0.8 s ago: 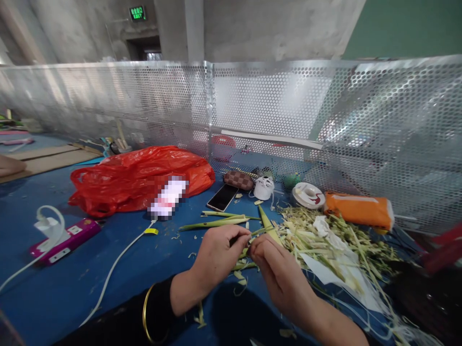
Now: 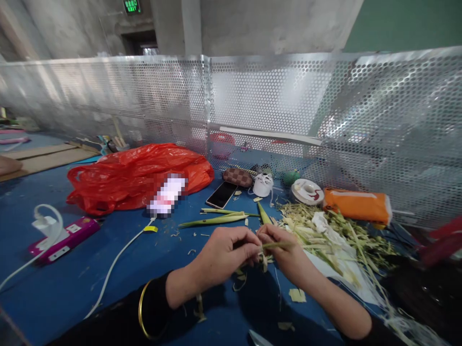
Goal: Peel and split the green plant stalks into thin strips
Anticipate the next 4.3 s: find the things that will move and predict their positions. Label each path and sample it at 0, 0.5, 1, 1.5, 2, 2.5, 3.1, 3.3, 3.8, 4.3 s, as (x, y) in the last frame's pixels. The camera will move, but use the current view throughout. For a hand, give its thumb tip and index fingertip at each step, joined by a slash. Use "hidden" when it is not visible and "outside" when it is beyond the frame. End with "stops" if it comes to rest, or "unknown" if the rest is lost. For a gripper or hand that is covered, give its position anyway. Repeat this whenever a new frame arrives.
bundle of split green stalk strips: (263, 250) (224, 275) (226, 274) (231, 275) (230, 268) (229, 282) (224, 294) (224, 291) (229, 280) (233, 273)
left hand: (258, 248)/(261, 255) (254, 237)/(255, 241) (253, 237)/(251, 241) (250, 236)/(249, 237) (249, 235)/(248, 238) (254, 241)/(253, 238) (249, 247)/(257, 247) (249, 238)/(253, 241) (248, 236)/(247, 242) (246, 235)/(247, 239)
right hand: (259, 234)/(262, 248) (257, 247)/(256, 261) (257, 238)/(258, 248) (251, 246)/(242, 251) (251, 240)/(256, 255) (258, 231)/(261, 243) (247, 242)/(257, 260) (254, 234)/(257, 247) (254, 242)/(250, 253) (255, 240)/(254, 252)

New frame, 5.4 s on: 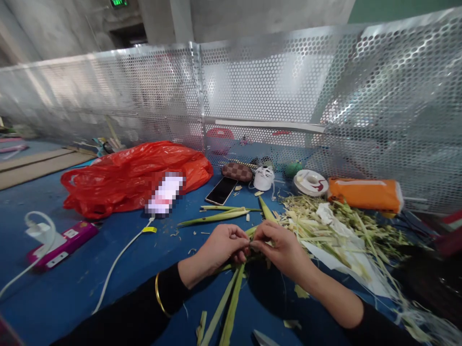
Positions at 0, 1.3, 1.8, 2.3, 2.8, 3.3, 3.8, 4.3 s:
right hand: (253, 240)/(258, 248) (258, 248)/(256, 254) (254, 238)/(259, 245) (252, 258)/(257, 260) (255, 235)/(257, 218) (249, 242)/(255, 240) (251, 243)/(249, 237) (252, 237)/(255, 240)

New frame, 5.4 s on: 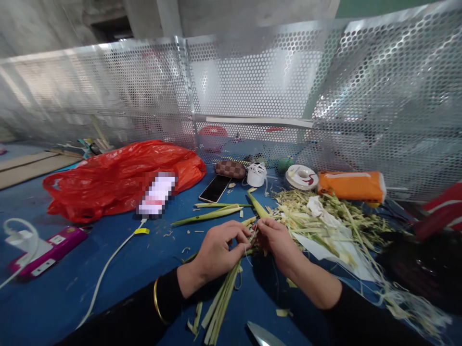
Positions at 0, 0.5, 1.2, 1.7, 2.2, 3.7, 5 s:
left hand: (246, 244)/(247, 250) (249, 232)/(242, 237) (252, 234)/(244, 239) (251, 240)/(243, 240) (250, 240)/(243, 240) (247, 231)/(242, 234) (246, 237)/(242, 236)
right hand: (254, 220)/(257, 230) (250, 228)/(256, 234) (248, 225)/(253, 237) (246, 228)/(250, 237) (247, 229)/(250, 239) (249, 233)/(250, 238) (243, 230)/(243, 232)

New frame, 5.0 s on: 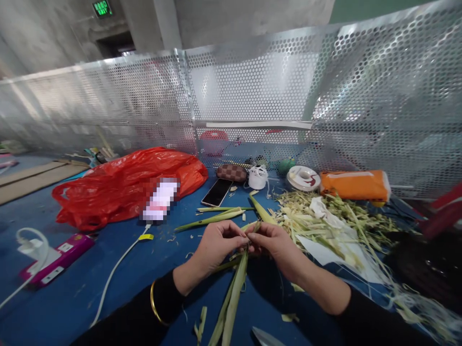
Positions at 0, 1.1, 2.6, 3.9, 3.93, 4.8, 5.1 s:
bundle of split green stalk strips: (240, 272) (233, 275) (240, 273) (238, 294) (237, 294) (239, 297) (240, 297)
scissors with red and yellow handles: (268, 338) (268, 338) (268, 338) (268, 338) (268, 338) (268, 338) outside
left hand: (249, 240)/(245, 239) (242, 237)/(243, 241) (254, 245)/(247, 247) (257, 252)/(257, 255) (258, 252)/(257, 255) (261, 260)/(260, 263) (259, 256)/(257, 262)
right hand: (246, 234)/(246, 235) (247, 233)/(249, 239) (257, 224)/(262, 230) (263, 230)/(256, 224) (263, 235)/(256, 223) outside/(318, 325) outside

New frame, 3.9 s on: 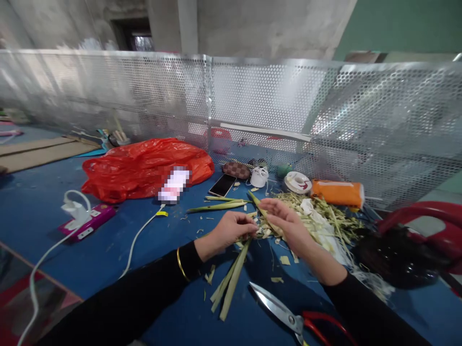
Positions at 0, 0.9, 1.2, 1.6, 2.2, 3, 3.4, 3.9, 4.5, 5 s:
bundle of split green stalk strips: (240, 259) (240, 262) (240, 263) (240, 261) (241, 261) (245, 265) (244, 269) (244, 269) (234, 268) (236, 248)
scissors with red and yellow handles: (298, 324) (298, 324) (302, 327) (316, 314) (289, 296) (289, 290) (309, 319) (319, 324) (305, 298) (305, 298)
left hand: (259, 229)/(258, 232) (260, 236)/(258, 239) (259, 233)/(256, 238) (258, 228)/(254, 233) (256, 228)/(252, 231) (259, 234)/(256, 237) (252, 212)/(250, 217) (268, 218)/(267, 219) (256, 248)/(257, 251) (252, 229)/(252, 228)
right hand: (264, 216)/(259, 208) (307, 307)/(297, 279) outside/(306, 312) (323, 315)/(304, 317) (296, 278)/(278, 290) (285, 272)/(269, 279) (324, 340)/(300, 297) (335, 322)/(323, 306) (259, 223)/(253, 217) (276, 262)/(276, 252)

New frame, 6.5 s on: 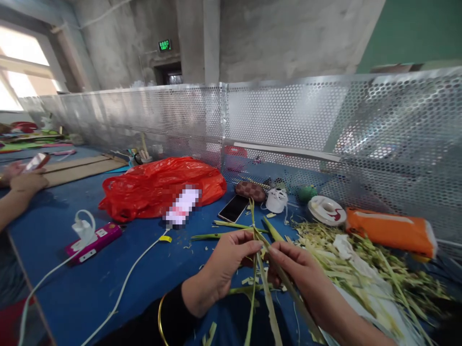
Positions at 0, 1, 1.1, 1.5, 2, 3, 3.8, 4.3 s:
bundle of split green stalk strips: (263, 271) (271, 285) (273, 280) (282, 278) (264, 271) (274, 275) (257, 284) (261, 282)
left hand: (267, 244)/(266, 245) (281, 265)/(276, 270) (281, 265)/(277, 267) (260, 258)/(269, 262) (256, 251)/(262, 252) (266, 259)/(275, 248) (280, 270)/(281, 276) (276, 256)/(279, 265)
right hand: (267, 247)/(270, 265) (271, 244)/(281, 256) (276, 239)/(283, 254) (274, 242)/(277, 253) (274, 241)/(273, 244) (271, 257)/(268, 244) (271, 249)/(270, 250) (276, 244)/(273, 245)

